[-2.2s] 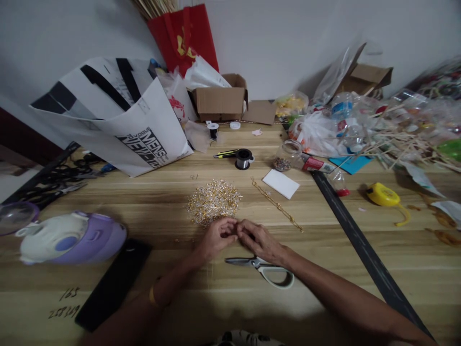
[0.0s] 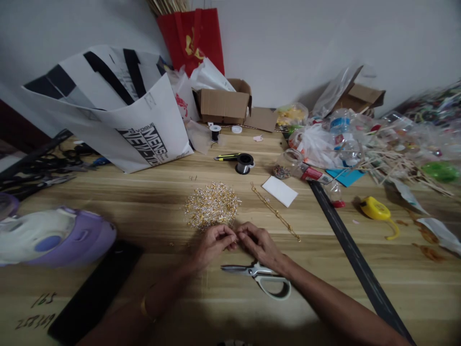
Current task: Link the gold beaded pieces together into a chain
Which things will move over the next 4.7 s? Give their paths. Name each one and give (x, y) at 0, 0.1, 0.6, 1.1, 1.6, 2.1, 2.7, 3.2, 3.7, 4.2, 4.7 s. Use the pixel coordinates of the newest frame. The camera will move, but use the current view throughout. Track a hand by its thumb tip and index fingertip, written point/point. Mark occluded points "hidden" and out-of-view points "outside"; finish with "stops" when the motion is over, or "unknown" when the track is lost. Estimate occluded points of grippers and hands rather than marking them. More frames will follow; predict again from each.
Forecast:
right hand: (240, 236)/(238, 239) (239, 236)/(239, 240) (241, 232)/(243, 236) (240, 234)/(243, 241) (239, 235)/(240, 240) (241, 233)/(244, 238) (244, 235)/(239, 225) (241, 241)/(232, 226) (239, 239)/(235, 237) (240, 238)/(238, 242) (240, 238)/(239, 241)

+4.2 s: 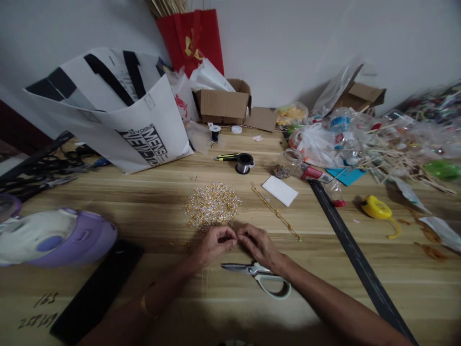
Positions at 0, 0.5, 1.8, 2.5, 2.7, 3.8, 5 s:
left hand: (241, 244)/(236, 243) (239, 239)/(235, 244) (238, 241)/(234, 247) (238, 235)/(234, 242) (238, 235)/(234, 242) (238, 237)/(236, 241) (236, 239)/(236, 239)

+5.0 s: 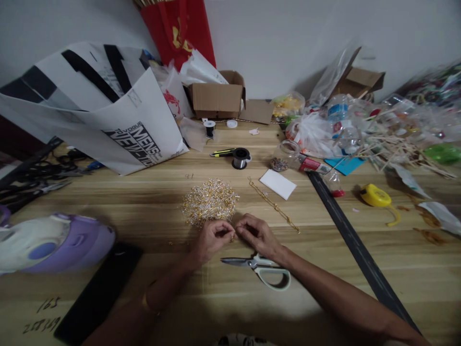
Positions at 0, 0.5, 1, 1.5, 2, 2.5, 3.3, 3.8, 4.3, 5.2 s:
left hand: (234, 235)/(234, 236) (233, 233)/(234, 235) (234, 233)/(234, 235) (235, 233)/(233, 234) (236, 232)/(234, 234) (236, 232)/(233, 234) (232, 226)/(230, 229) (235, 227)/(227, 229) (236, 229)/(228, 229) (235, 237)/(232, 235)

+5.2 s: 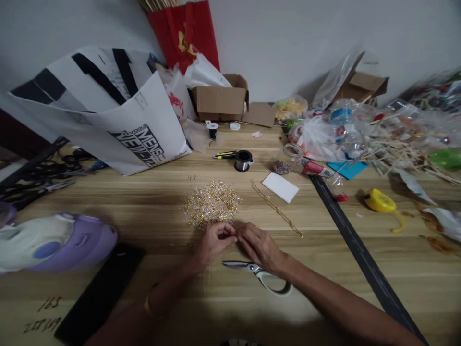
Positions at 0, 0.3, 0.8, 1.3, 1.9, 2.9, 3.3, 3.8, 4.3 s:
right hand: (241, 241)/(236, 243) (241, 243)/(236, 242) (240, 240)/(238, 237) (241, 238)/(240, 240) (241, 236)/(240, 239) stops

